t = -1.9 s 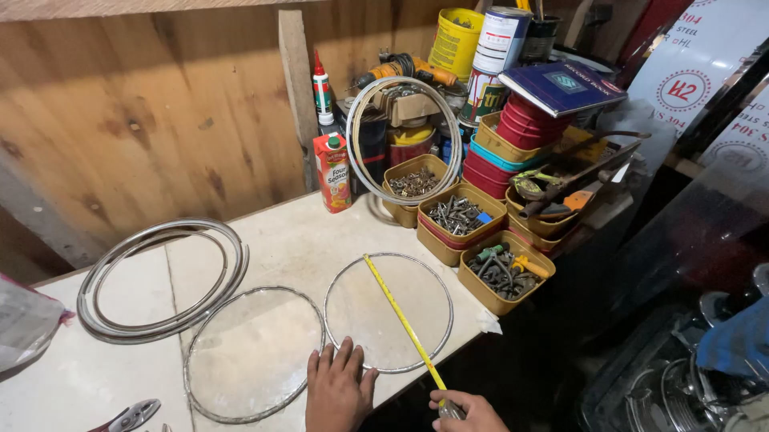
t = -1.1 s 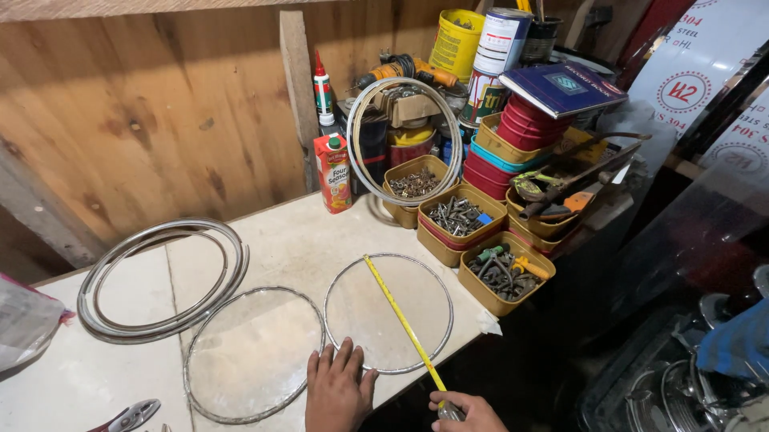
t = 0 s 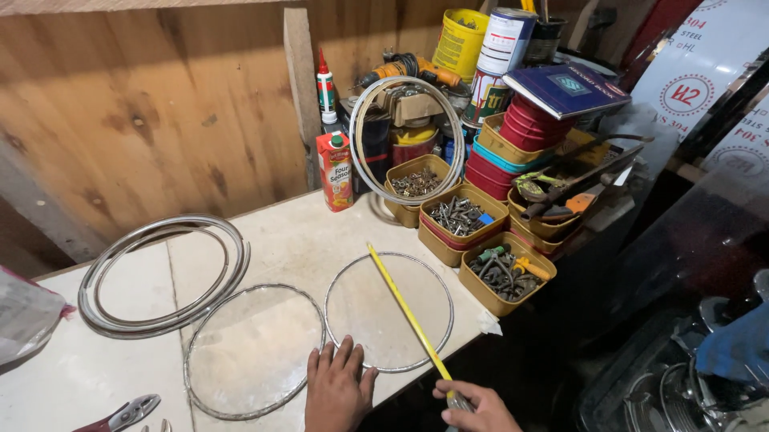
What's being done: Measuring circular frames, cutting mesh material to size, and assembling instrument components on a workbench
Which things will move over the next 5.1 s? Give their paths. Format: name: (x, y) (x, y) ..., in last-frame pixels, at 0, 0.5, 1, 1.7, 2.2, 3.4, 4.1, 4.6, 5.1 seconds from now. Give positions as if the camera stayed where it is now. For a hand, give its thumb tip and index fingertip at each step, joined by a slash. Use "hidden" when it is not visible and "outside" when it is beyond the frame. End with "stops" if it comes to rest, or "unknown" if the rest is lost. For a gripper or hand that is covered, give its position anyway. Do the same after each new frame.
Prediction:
tape measure with yellow blade: (458, 406) (456, 409) (456, 408) (456, 407) (456, 408) hidden (511, 292) stops
metal ring covered with clear film: (256, 350) (256, 350) (256, 350) (256, 350) (256, 350) (256, 350) (256, 350) (257, 363) (271, 395)
left hand: (375, 371)/(360, 348) (374, 371)/(360, 349) (373, 371)/(360, 351) (374, 371)/(359, 350) (374, 371)/(359, 350) (375, 370)/(361, 347) (338, 388)/(307, 358) (287, 419)/(294, 404) outside/(281, 419)
right hand: (445, 413)/(438, 384) (442, 414)/(434, 391) (443, 414)/(436, 391) (444, 412)/(436, 391) (446, 408)/(435, 393) (489, 287)/(512, 259) unknown

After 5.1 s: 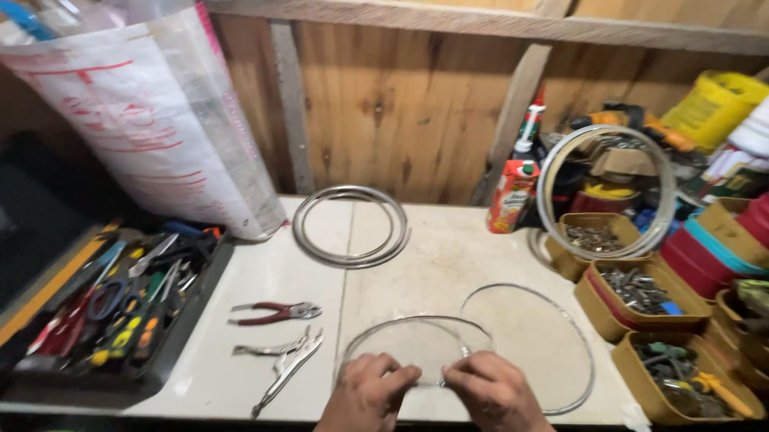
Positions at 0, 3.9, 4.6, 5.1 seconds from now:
metal ring covered with clear film: (417, 352) (395, 363) stops
left hand: (395, 391)/(419, 375) outside outside unknown
right hand: (451, 385)/(444, 372) (453, 420)/(449, 386) outside/(445, 398) outside/(432, 405)

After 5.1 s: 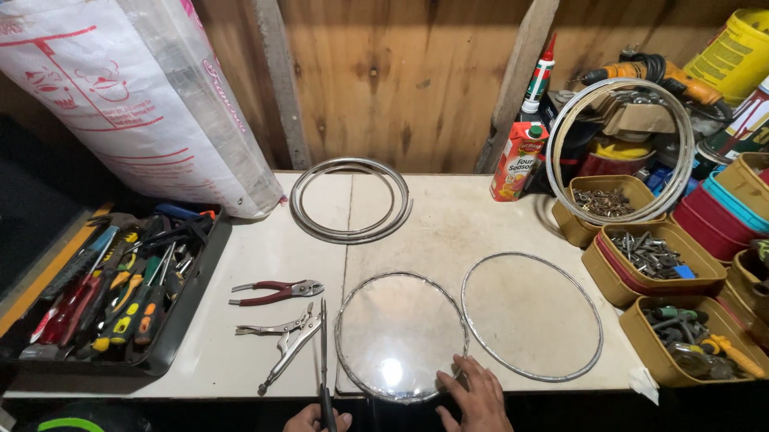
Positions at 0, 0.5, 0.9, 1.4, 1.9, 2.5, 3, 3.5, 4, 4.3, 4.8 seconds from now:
metal ring covered with clear film: (401, 336) (405, 330) (418, 337) (434, 339) (427, 352) (442, 360) (438, 362) (432, 372) (431, 373) (430, 374) (430, 362)
large black-handled scissors: (317, 381) (314, 382) (283, 353) (324, 300) (346, 348) (360, 369) (324, 372) (348, 395) (356, 404) (359, 416) (358, 416)
right hand: (439, 411)/(439, 375) (432, 391)/(431, 382) (490, 357)/(494, 351) (499, 363)/(512, 355) (465, 396)/(481, 335) (428, 411)/(443, 381) (446, 410)/(459, 388) (450, 416)/(459, 389) (457, 418)/(461, 384) (456, 420)/(457, 383) (444, 405)/(456, 334)

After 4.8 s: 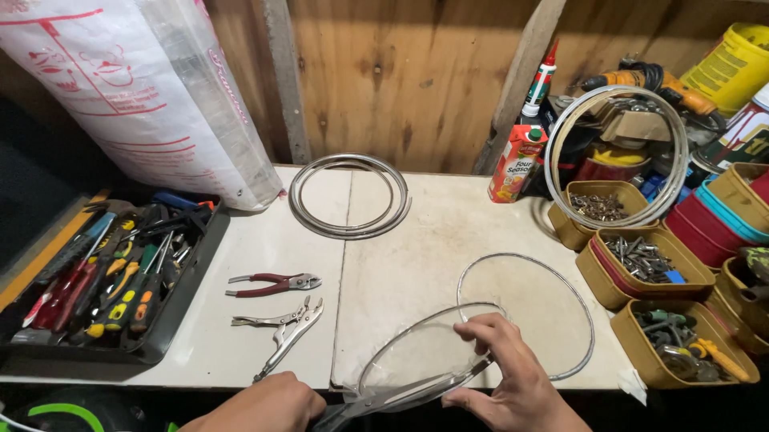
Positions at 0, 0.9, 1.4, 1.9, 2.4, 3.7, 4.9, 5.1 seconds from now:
metal ring covered with clear film: (430, 356) (417, 350) (417, 365) (416, 360) (412, 358) (427, 356) (423, 351) (423, 351)
large black-handled scissors: (358, 407) (369, 392) (360, 404) (358, 398) (355, 396) (357, 393) (360, 389) (361, 387)
left hand: (291, 431)/(282, 427) (302, 427)/(293, 419) outside outside/(298, 428) outside/(299, 421) (286, 431)/(275, 423) (307, 424)/(288, 410) (303, 422)/(285, 407)
right hand: (443, 398)/(457, 328) (426, 391)/(470, 308) (469, 366)/(464, 337) (462, 366)/(462, 336) (461, 369)/(461, 339) (473, 365)/(476, 334) (468, 375)/(464, 331) (480, 359)/(473, 327)

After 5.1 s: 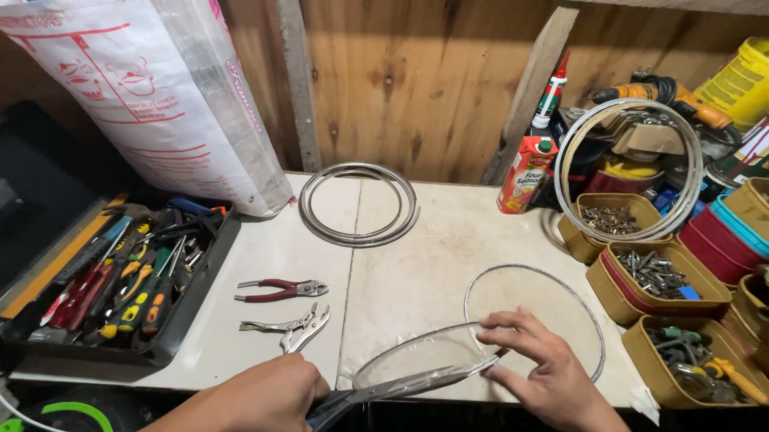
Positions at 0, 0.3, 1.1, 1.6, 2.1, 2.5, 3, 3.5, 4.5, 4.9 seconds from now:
large black-handled scissors: (364, 395) (361, 396) (361, 396) (369, 399) (373, 390) (376, 384) (374, 383) (364, 381) (364, 364) (365, 362)
left hand: (306, 428)/(289, 412) (304, 431)/(283, 410) (302, 429)/(284, 413) (309, 429)/(299, 418) (318, 431)/(307, 413) (316, 400)/(312, 392) (316, 400)/(311, 392) (318, 420)/(305, 397) (295, 382)/(299, 374) (297, 375)/(300, 367)
right hand: (484, 370)/(478, 337) (475, 373)/(470, 343) (466, 375)/(472, 325) (419, 409)/(414, 370) (425, 348)/(435, 356) (418, 353)/(426, 360) (409, 324)/(419, 335) (427, 404)/(424, 379) (405, 341)/(421, 348) (397, 337)/(412, 345)

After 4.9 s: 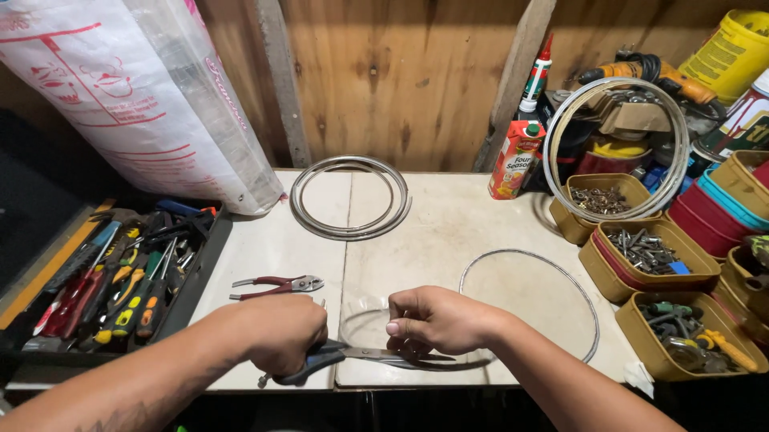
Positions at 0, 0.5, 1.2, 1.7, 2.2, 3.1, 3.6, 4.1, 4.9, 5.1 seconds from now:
metal ring covered with clear film: (412, 336) (412, 329) (402, 324) (404, 323) (411, 319) (405, 319) (406, 317) (400, 312) (405, 322) (405, 321)
large black-handled scissors: (357, 352) (354, 348) (345, 343) (352, 340) (355, 338) (357, 333) (361, 338) (358, 328) stops
left hand: (288, 368)/(292, 360) (291, 355)/(289, 354) (292, 389)/(286, 359) (302, 380)/(297, 354) (307, 379)/(297, 359) (308, 374)/(305, 349) (316, 389)/(303, 356) (310, 353)/(299, 340) (310, 374)/(305, 350) (316, 372)/(304, 352)
right hand: (388, 325)/(403, 332) (381, 301)/(395, 310) (390, 328)/(396, 335) (393, 310)/(406, 323) (392, 311)/(407, 320) (398, 324)/(405, 331) (397, 299)/(403, 311) (379, 304)/(386, 310) (401, 317)/(411, 322) (402, 314)/(412, 319)

